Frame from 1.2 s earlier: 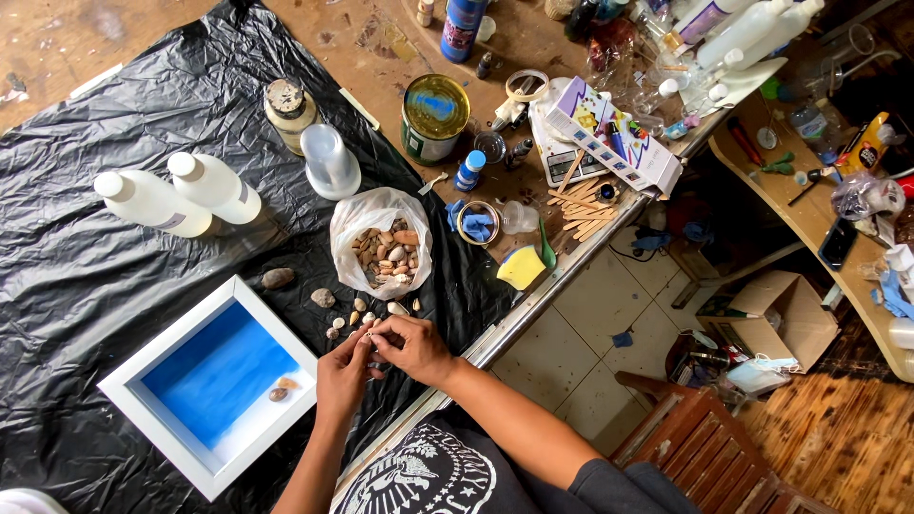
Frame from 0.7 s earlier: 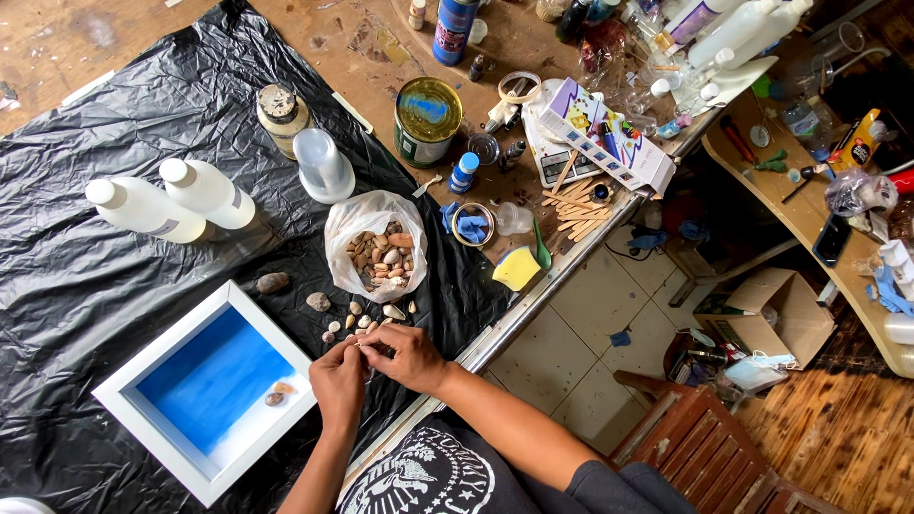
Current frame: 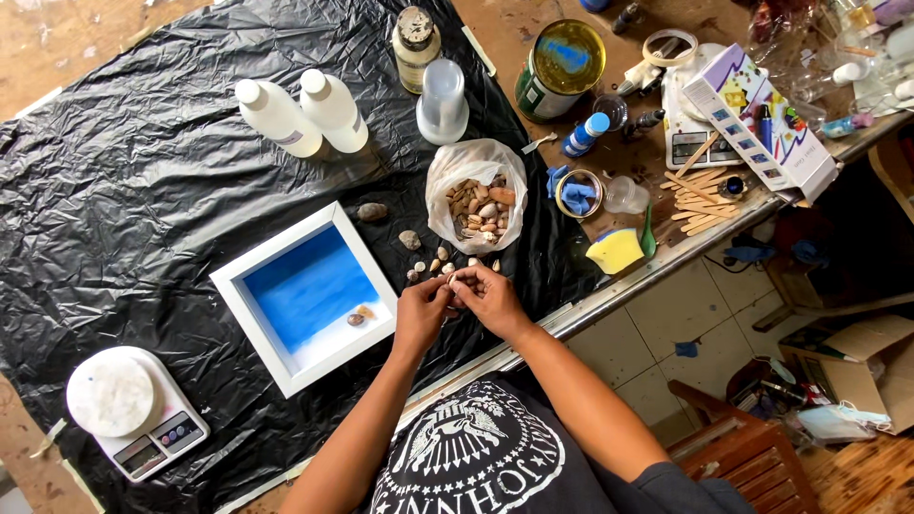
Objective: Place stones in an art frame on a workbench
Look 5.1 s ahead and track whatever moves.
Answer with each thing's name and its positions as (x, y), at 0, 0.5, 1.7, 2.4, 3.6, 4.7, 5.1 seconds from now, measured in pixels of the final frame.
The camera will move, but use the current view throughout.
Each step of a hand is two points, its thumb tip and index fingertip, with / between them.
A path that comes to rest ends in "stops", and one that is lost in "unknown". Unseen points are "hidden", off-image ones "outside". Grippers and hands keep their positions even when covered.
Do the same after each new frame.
small whitish pebble: (453, 280) (470, 288) (418, 304) stops
left hand: (449, 289)/(456, 275) (392, 278)/(403, 249) (335, 306)/(341, 284) (341, 327)/(349, 309) (346, 326)/(355, 306) (345, 328)/(355, 307) (422, 239)/(422, 220)
right hand: (454, 284)/(452, 274) (474, 289)/(474, 283) (416, 284)/(421, 278) (453, 296)/(448, 289) (468, 232)/(468, 222) (488, 194)/(481, 162) (502, 183)/(492, 162)

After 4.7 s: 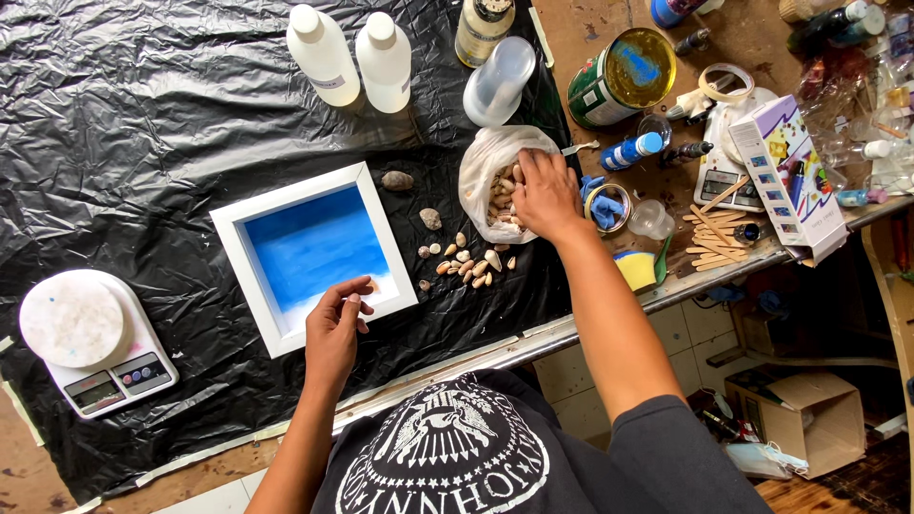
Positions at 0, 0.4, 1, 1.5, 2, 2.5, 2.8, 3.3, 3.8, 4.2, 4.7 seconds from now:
white plastic bag of stones: (507, 183) (509, 180) (520, 183) (519, 184) (519, 187) (514, 183) (515, 186) (517, 185) (516, 184) (517, 169) (525, 156)
small dark gray pebble: hidden hidden hidden (553, 145) (503, 217) (503, 196) stops
small brown pebble: hidden hidden hidden hidden hidden hidden hidden (506, 203) (505, 222) (505, 236) (505, 236)
left hand: (354, 296)/(367, 277) (456, 221)/(460, 201) (491, 155)/(489, 149) (485, 155)/(491, 158) (486, 160)/(495, 156) (478, 164)/(488, 163) (477, 167)/(487, 164) (474, 170)/(483, 159) (491, 186)/(480, 154) (476, 181)/(475, 136) (478, 162)/(479, 145)
right hand: (519, 187)/(520, 152) (538, 179)/(532, 155) (542, 182)/(534, 166) (538, 191)/(540, 169) (497, 247)/(493, 234) (509, 167)/(506, 154) (524, 165)/(508, 162) (497, 204)/(491, 192) (524, 201)/(515, 189) (535, 170)/(529, 153) (517, 197)/(519, 172)

